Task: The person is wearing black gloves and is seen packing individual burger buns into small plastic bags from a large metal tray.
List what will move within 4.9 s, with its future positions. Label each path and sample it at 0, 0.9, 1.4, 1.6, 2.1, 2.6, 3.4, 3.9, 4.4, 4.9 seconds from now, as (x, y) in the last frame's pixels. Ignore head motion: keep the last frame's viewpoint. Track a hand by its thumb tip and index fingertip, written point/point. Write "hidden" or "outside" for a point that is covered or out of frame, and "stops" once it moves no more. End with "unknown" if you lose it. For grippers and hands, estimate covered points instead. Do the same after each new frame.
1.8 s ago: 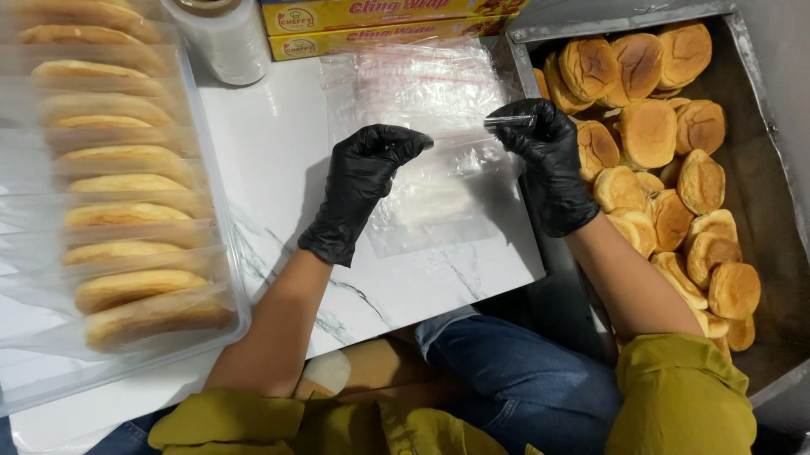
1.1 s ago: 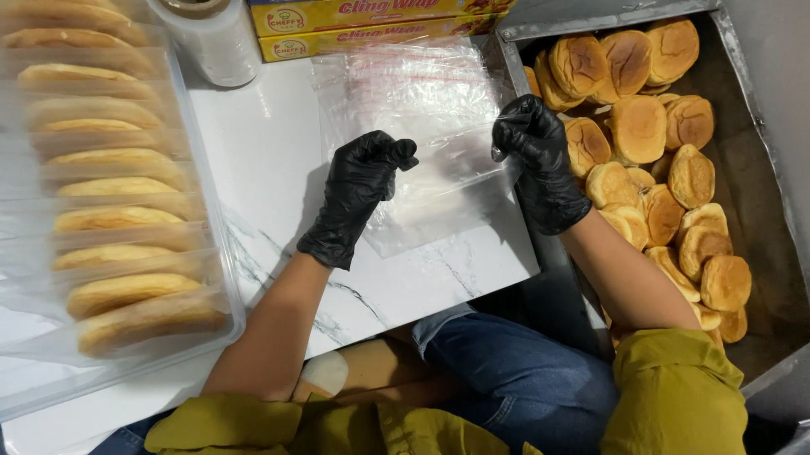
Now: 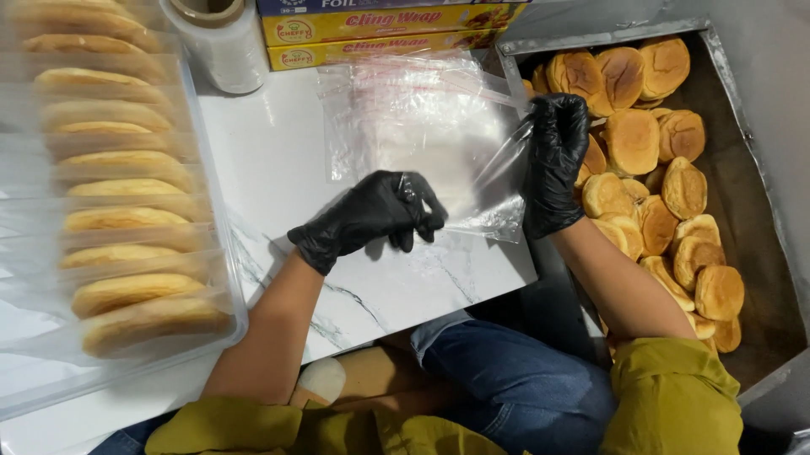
clear plastic bag: (481, 177) (446, 191) (444, 182) (442, 186) (445, 190) (447, 190) (442, 194) (435, 205) (441, 212) (434, 215)
golden burger bun: (719, 292) (719, 292) (719, 292) (719, 292) (719, 292) (719, 292) (719, 292) (719, 292) (725, 268) (732, 244)
left hand: (437, 219)/(436, 208) (428, 177)/(421, 155) (421, 175)/(410, 160) (422, 167)/(412, 154) (419, 167)/(409, 161) (432, 162)/(422, 153) (413, 145)/(403, 155) (413, 159)/(407, 152) (420, 162)/(418, 158) (413, 167)/(413, 161)
right hand: (552, 99)/(547, 106) (493, 128)/(498, 105) (491, 116)/(509, 92) (479, 134)/(493, 82) (477, 146)/(488, 111) (500, 124)/(500, 110) (488, 145)/(487, 150) (714, 211)/(717, 209) (711, 273)/(728, 273) (736, 249)/(758, 217)

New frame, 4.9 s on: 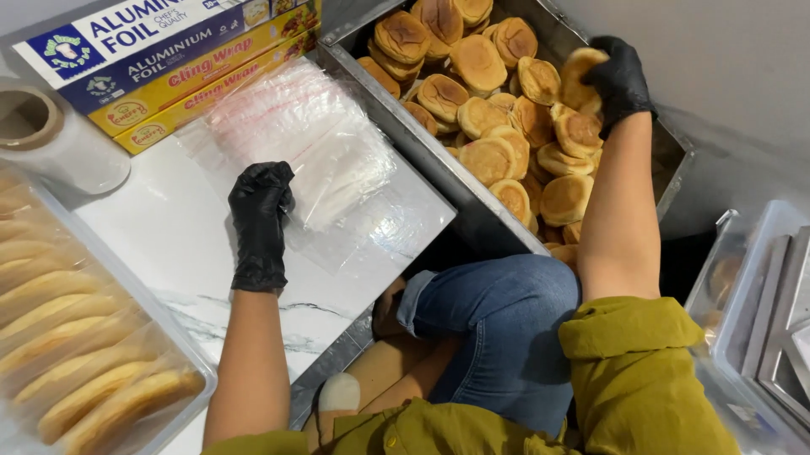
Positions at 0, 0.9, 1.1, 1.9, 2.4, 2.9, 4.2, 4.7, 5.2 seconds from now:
clear plastic bag: (332, 205) (322, 214) (323, 214) (332, 211) (334, 211) (331, 209) (300, 236) (306, 243) (309, 246)
burger bun with wrinkled brown top: (577, 129) hidden hidden (562, 130) (560, 119) (553, 114) (286, 187) (292, 194) (294, 194)
golden burger bun: (582, 78) (464, 32) (438, 90) stops
left hand: (285, 177)/(280, 171) (279, 199)/(281, 171) (281, 201)/(288, 173) (286, 192)/(297, 170) (287, 193)/(296, 169) (279, 192)/(293, 166) (284, 183)/(274, 203) (288, 183)/(276, 202) (296, 185)/(277, 201)
right hand: (592, 80)/(592, 45) (466, 38)/outside (452, 55)/(444, 39) (572, 132)/(588, 133) (585, 71)/(594, 81) (560, 118)/(569, 108) (309, 166)/(311, 149) (312, 220)/(306, 153) (311, 205)/(305, 151)

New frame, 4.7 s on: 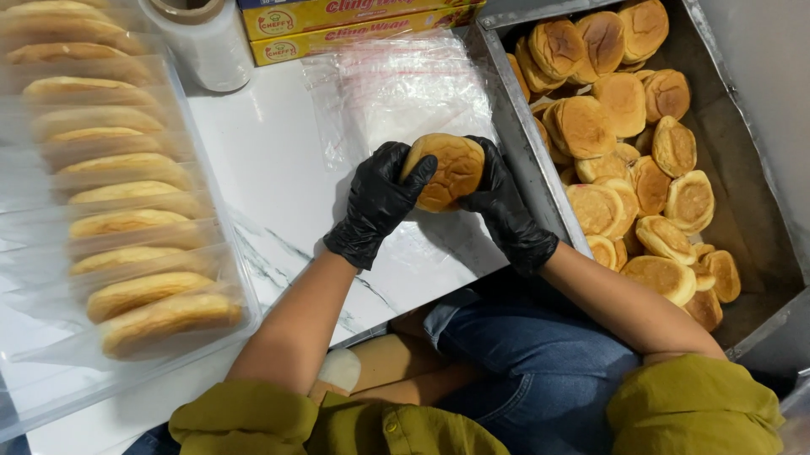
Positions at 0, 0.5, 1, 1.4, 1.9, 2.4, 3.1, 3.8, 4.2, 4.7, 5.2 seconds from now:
clear plastic bag: (424, 221) (424, 225) (425, 227) (425, 227) (425, 227) (427, 227) (439, 226) (434, 224) (436, 215) (432, 215) (442, 217)
burger bun with wrinkled brown top: (443, 172) (444, 173) (443, 174) (441, 175) (442, 175) (440, 175) (474, 170) (596, 118) (632, 73) (593, 47) (534, 71)
left hand: (439, 159)/(415, 170) (444, 164)/(416, 169) (445, 165)/(417, 171) (442, 163)/(416, 170) (442, 163)/(415, 169) (440, 162)/(417, 167) (424, 147)/(416, 164) (419, 146)/(416, 143) (407, 139)/(410, 130) (408, 140)/(403, 112) (413, 146)/(406, 112)
right hand: (440, 202)/(463, 137) (445, 188)/(462, 134) (429, 203)/(462, 123) (459, 158)/(469, 127) (453, 163)/(454, 125) (438, 174)/(454, 130) (464, 184)/(473, 120) (611, 135)/(613, 117) (653, 77)/(641, 74) (629, 53)/(615, 30) (560, 90)/(553, 61)

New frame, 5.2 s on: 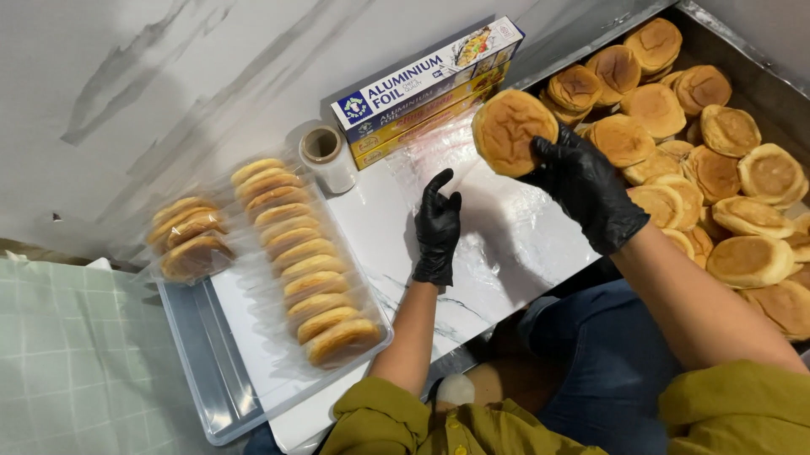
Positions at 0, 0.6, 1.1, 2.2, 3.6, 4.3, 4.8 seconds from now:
clear plastic bag: (491, 238) (519, 251) (510, 261) (503, 260) (515, 268) stops
burger bun with wrinkled brown top: (515, 133) (515, 181) (492, 212) (487, 213) (503, 226) stops
left hand: (459, 193)/(449, 174) (487, 214)/(486, 213) (497, 221)/(481, 216) (486, 225)/(476, 222) (502, 234)/(492, 239) stops
right hand: (533, 141)/(529, 122) (530, 185)/(535, 151) (499, 212)/(501, 181) (517, 208)/(504, 186) (494, 212)/(496, 195) (509, 211)/(498, 183) (511, 207)/(503, 190)

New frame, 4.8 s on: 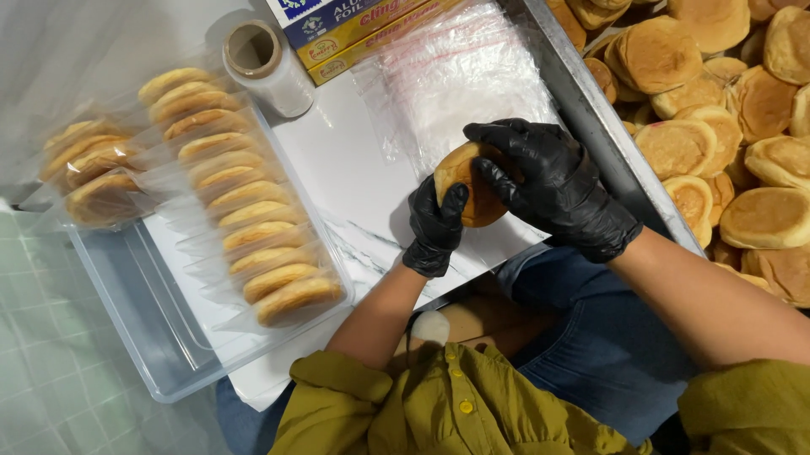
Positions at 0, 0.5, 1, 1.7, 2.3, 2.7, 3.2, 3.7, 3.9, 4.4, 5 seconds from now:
clear plastic bag: (487, 230) (488, 230) (492, 232) (478, 216) (499, 221) (507, 238) (520, 233) (511, 215) (509, 226) (498, 224) (492, 221)
burger bun with wrinkled brown top: (475, 183) (478, 179) (488, 185) (504, 130) (587, 84) (542, 120) (511, 149) (506, 157) (505, 173) (502, 199) (496, 194)
left hand: (466, 180)/(460, 187) (468, 180)/(458, 175) (474, 186)/(464, 185) (449, 188)/(463, 149) (477, 194)/(482, 154) (476, 205)/(490, 191) (475, 186)/(471, 177) (462, 162)/(453, 162) (464, 162)/(453, 164) (465, 155)/(455, 162) (457, 145)/(447, 154)
right hand: (485, 165)/(476, 139) (513, 121)/(495, 104) (524, 119)/(515, 90) (520, 138)/(521, 100) (610, 94)/(622, 60) (572, 131)/(566, 68) (520, 142)/(516, 92) (501, 182)/(499, 108) (506, 170)/(496, 104) (513, 181)/(493, 157) (507, 171)/(497, 149)

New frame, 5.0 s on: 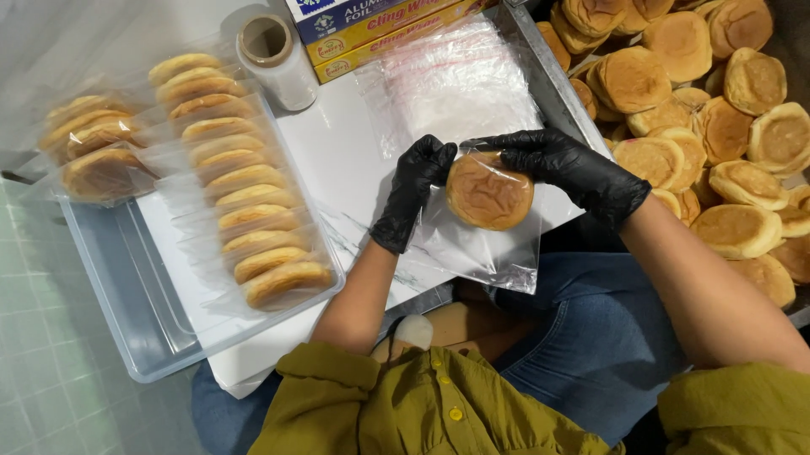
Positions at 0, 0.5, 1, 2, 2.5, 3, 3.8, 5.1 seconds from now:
clear plastic bag: (483, 215) (470, 195) (474, 145) (476, 153) (481, 147) (489, 143) (490, 149) (487, 154)
burger bun with wrinkled brown top: (489, 190) (490, 165) (507, 114) (487, 135) (475, 139) (467, 148) (475, 154) (460, 164)
left hand: (453, 148)/(443, 157) (402, 126)/(433, 114) (418, 146)/(466, 121) (437, 150)/(458, 134) (432, 148)/(457, 133) (428, 150)/(457, 140) (430, 150)/(458, 141) (443, 150)/(458, 143)
right hand: (501, 160)/(492, 143) (496, 167)/(498, 113) (522, 120)/(529, 74) (523, 119)/(524, 93) (529, 111)/(528, 100) (540, 108)/(534, 100) (521, 126)/(516, 110) (533, 110)/(515, 119)

